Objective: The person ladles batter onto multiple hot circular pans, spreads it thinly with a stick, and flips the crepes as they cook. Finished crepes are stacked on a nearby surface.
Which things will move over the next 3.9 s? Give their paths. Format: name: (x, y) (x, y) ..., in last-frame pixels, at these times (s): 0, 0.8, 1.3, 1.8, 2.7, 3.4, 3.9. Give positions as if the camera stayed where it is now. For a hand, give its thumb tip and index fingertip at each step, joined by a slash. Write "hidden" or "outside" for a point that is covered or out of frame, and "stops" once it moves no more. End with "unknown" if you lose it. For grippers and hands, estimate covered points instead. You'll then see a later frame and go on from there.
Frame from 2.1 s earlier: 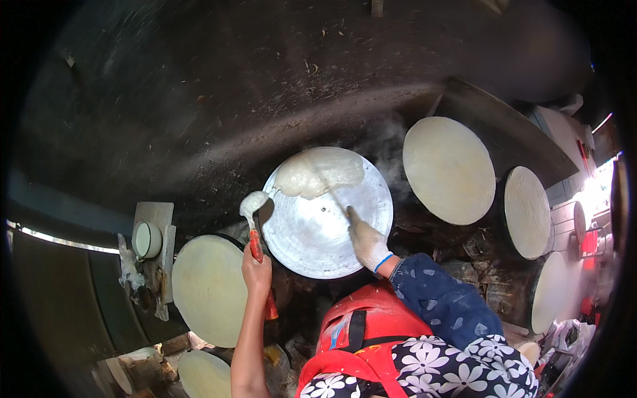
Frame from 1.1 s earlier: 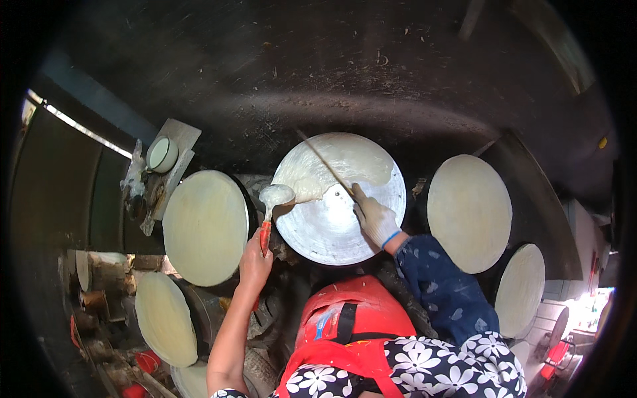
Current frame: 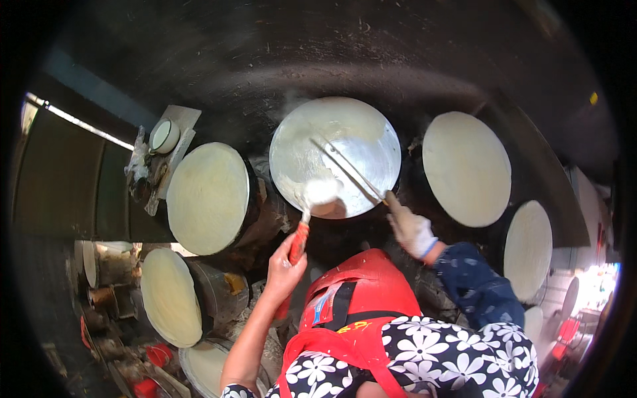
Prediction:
metal ladle with red handle: (303, 231) (236, 254) (261, 241) (291, 214) (309, 212) (297, 234) (304, 221)
long spreading stick with blue handle: (358, 175) (356, 199) (370, 184) (387, 170) (388, 129) (340, 168) (341, 175)
left hand: (302, 254)/(295, 232) (249, 274)/(252, 261) (270, 261)/(274, 252) (298, 231)/(301, 227) (319, 229)/(321, 225) (303, 248)/(309, 245) (312, 231)/(315, 232)
right hand: (390, 219)/(388, 194) (351, 256)/(364, 235) (383, 247)/(389, 224) (414, 226)/(415, 204) (399, 186)/(404, 164) (358, 221)/(364, 198) (368, 231)/(373, 207)

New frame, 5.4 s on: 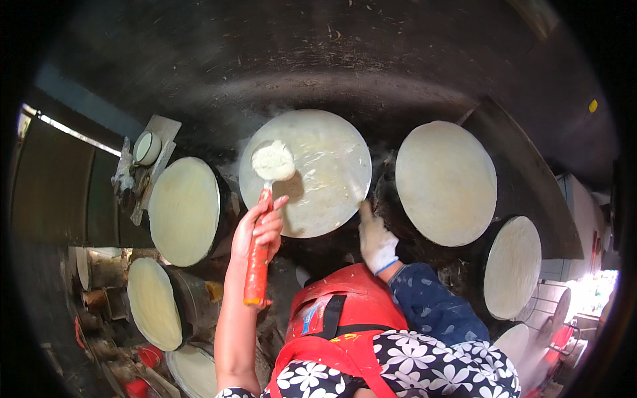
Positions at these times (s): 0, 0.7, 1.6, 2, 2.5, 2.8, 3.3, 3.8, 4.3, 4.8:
metal ladle with red handle: (266, 199) (289, 160) (229, 242) (197, 332) (181, 383) (183, 397) (176, 394) (172, 393) outside outside
long spreading stick with blue handle: (353, 183) (326, 169) (295, 225) (309, 174) (151, 253) (108, 269) (144, 262) (135, 251) (131, 263) (106, 272)
large round golden crepe: (154, 303) (154, 303) (154, 303) (154, 303) (158, 308) (151, 321) (159, 312) (161, 308) (162, 310) (145, 317)
left hand: (263, 201)/(286, 195) (301, 160)/(297, 166) (223, 250)/(248, 237) (199, 341)/(211, 329) (188, 391)/(188, 380) outside/(186, 392) outside/(179, 389) outside/(173, 387) outside outside/(177, 393)
right hand: (362, 230)/(364, 205) (348, 224)/(351, 202) (341, 256)/(332, 232) (327, 233)/(333, 212) (171, 280)/(174, 253) (137, 292)/(129, 269) (168, 289)/(166, 266) (158, 265)/(156, 246) (155, 278)/(153, 264) (137, 296)/(132, 278)

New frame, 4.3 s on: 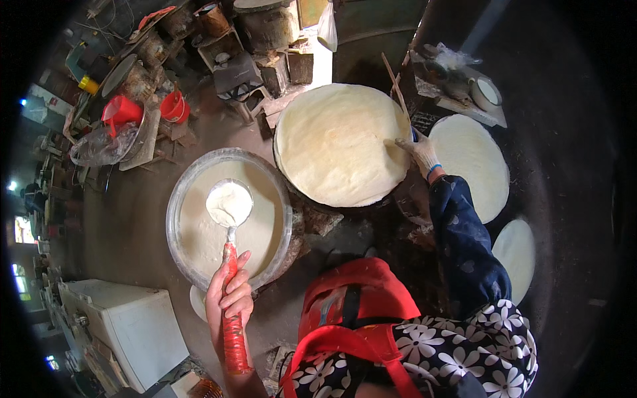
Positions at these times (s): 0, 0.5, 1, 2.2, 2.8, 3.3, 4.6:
metal ladle with red handle: (230, 251) (247, 242) (371, 192) (421, 173) (465, 246) (466, 284) (459, 335)
long spreading stick with blue handle: (399, 95) (418, 70) (517, 153) (558, 141) (537, 353) outside (377, 379)
large round golden crepe: (342, 145) (359, 132) (473, 172) (521, 179) (500, 352) outside outside
large round pale crepe: (471, 165) (471, 165) hidden hidden (456, 373) outside hidden
left hand: (222, 263)/(249, 250) (233, 249)/(273, 243) (344, 199)/(389, 203) (403, 166)/(429, 190) (457, 236)/(462, 260) (470, 267)/(461, 292) (464, 320)/(452, 343)
right hand: (399, 138)/(403, 126) (404, 128)/(412, 112) (497, 188)/(506, 180) (532, 174)/(533, 171) (490, 374)/(506, 375) outside (328, 384)/(338, 393)

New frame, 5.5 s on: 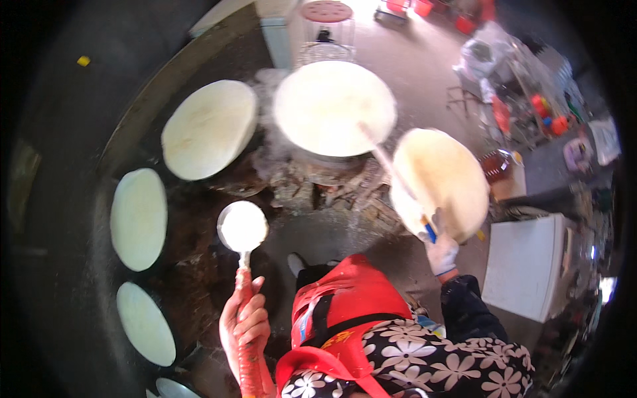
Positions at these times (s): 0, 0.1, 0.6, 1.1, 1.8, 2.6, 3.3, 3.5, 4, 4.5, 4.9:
metal ladle with red handle: (244, 276) (230, 284) (163, 276) (146, 275) (148, 277) (160, 230) (227, 185) (239, 187) (202, 222) (204, 390) outside
long spreading stick with blue handle: (398, 179) (392, 141) (254, 83) (199, 56) (156, 162) (466, 42) (490, 219) (489, 208) (320, 114) (198, 243) (190, 394)
large round crepe with browned patches: (209, 129) (209, 129) (197, 131) (181, 133) (213, 126) (355, 63) (433, 172) (433, 172) (433, 172) (433, 172) hidden
left hand: (232, 291)/(258, 277) (221, 299)/(247, 285) (160, 292)/(172, 277) (144, 290)/(153, 276) (148, 293)/(154, 274) (151, 247)/(170, 234) (203, 197)/(238, 188) (218, 201)/(254, 190) (200, 247)/(216, 223) outside/(209, 386) outside
right hand: (422, 234)/(436, 207) (412, 214)/(425, 188) (252, 122)/(267, 117) (219, 96)/(228, 83) (186, 174)/(185, 156) (426, 76)/(433, 82) (460, 235)/(468, 236) (469, 232)/(482, 234) (347, 155)/(353, 136) (248, 251)/(238, 233) (225, 376)/(201, 373)

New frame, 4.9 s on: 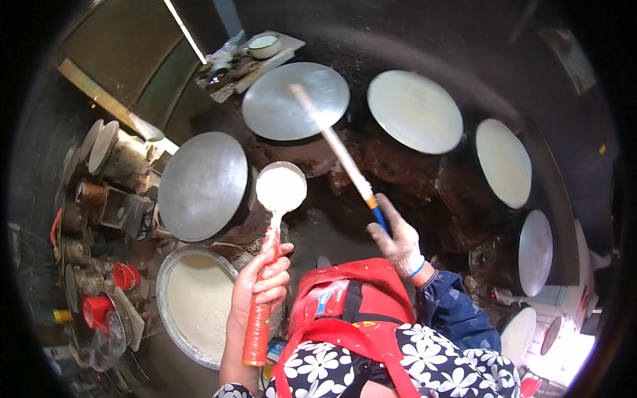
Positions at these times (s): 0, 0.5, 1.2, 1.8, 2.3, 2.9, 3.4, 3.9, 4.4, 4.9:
metal ladle with red handle: (272, 239) (219, 224) (186, 199) (186, 198) (184, 197) (187, 204) (183, 195) (182, 186) (184, 188) (254, 188)
long spreading stick with blue handle: (341, 152) (177, 245) (170, 223) (175, 219) (173, 217) (176, 227) (171, 219) (171, 207) (177, 226) (234, 209)
brown oily rag: hidden (206, 59) (234, 62) (223, 61) (216, 77) (230, 65) (219, 64) (207, 69) (287, 112) (366, 136)
left hand: (266, 249)/(289, 244) (215, 237)/(219, 259) (183, 215)/(191, 196) (188, 213)/(190, 193) (188, 210)/(190, 192) (191, 218)/(195, 196) (188, 210)/(186, 191) (185, 199)/(185, 179) (177, 213)/(189, 188) (240, 201)/(264, 190)
right hand: (374, 227)/(383, 195) (236, 242)/(217, 221) (244, 84)/(241, 73) (224, 62)/(228, 58) (218, 79)/(220, 68) (230, 56)/(229, 60) (227, 54)/(220, 58) (227, 60)/(211, 57) (309, 104)/(299, 101) (391, 140)/(372, 133)

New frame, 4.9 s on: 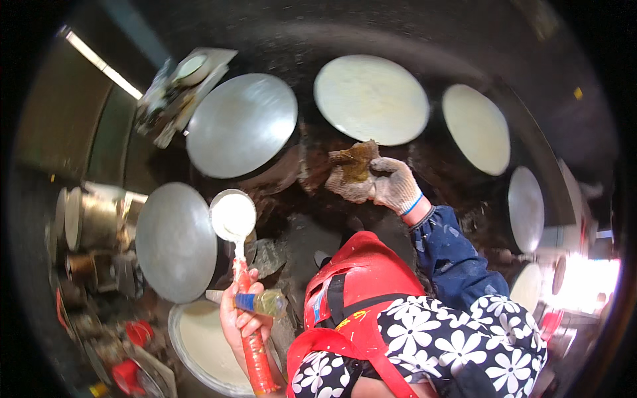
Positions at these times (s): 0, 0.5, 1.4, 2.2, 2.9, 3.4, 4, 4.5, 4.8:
metal ladle with red handle: (240, 267) (235, 178) (253, 196) (255, 184) (185, 272) (178, 327) (208, 367) (210, 381) (192, 380)
long spreading stick with blue handle: (227, 298) (215, 207) (232, 230) (231, 208) (180, 303) (184, 355) (218, 383) outside outside
brown oily rag: (353, 171) (379, 192) (464, 147) (441, 282) (359, 129) (244, 169) (174, 94) (220, 267) (286, 201)
left hand: (229, 283)/(253, 268) (214, 190)/(243, 184) (228, 209)/(256, 194) (232, 196)/(258, 192) (176, 289)/(191, 279) (182, 346)/(185, 333) (214, 379)/(212, 366) outside/(218, 389) (202, 393)/(197, 383)
right hand: (380, 161)/(355, 156) (398, 196)/(389, 186) (467, 160)/(467, 160) (451, 274)/(454, 269) (369, 122)/(364, 124) (247, 175)/(248, 157) (185, 87)/(187, 79) (233, 274)/(235, 270) (291, 214)/(296, 215)

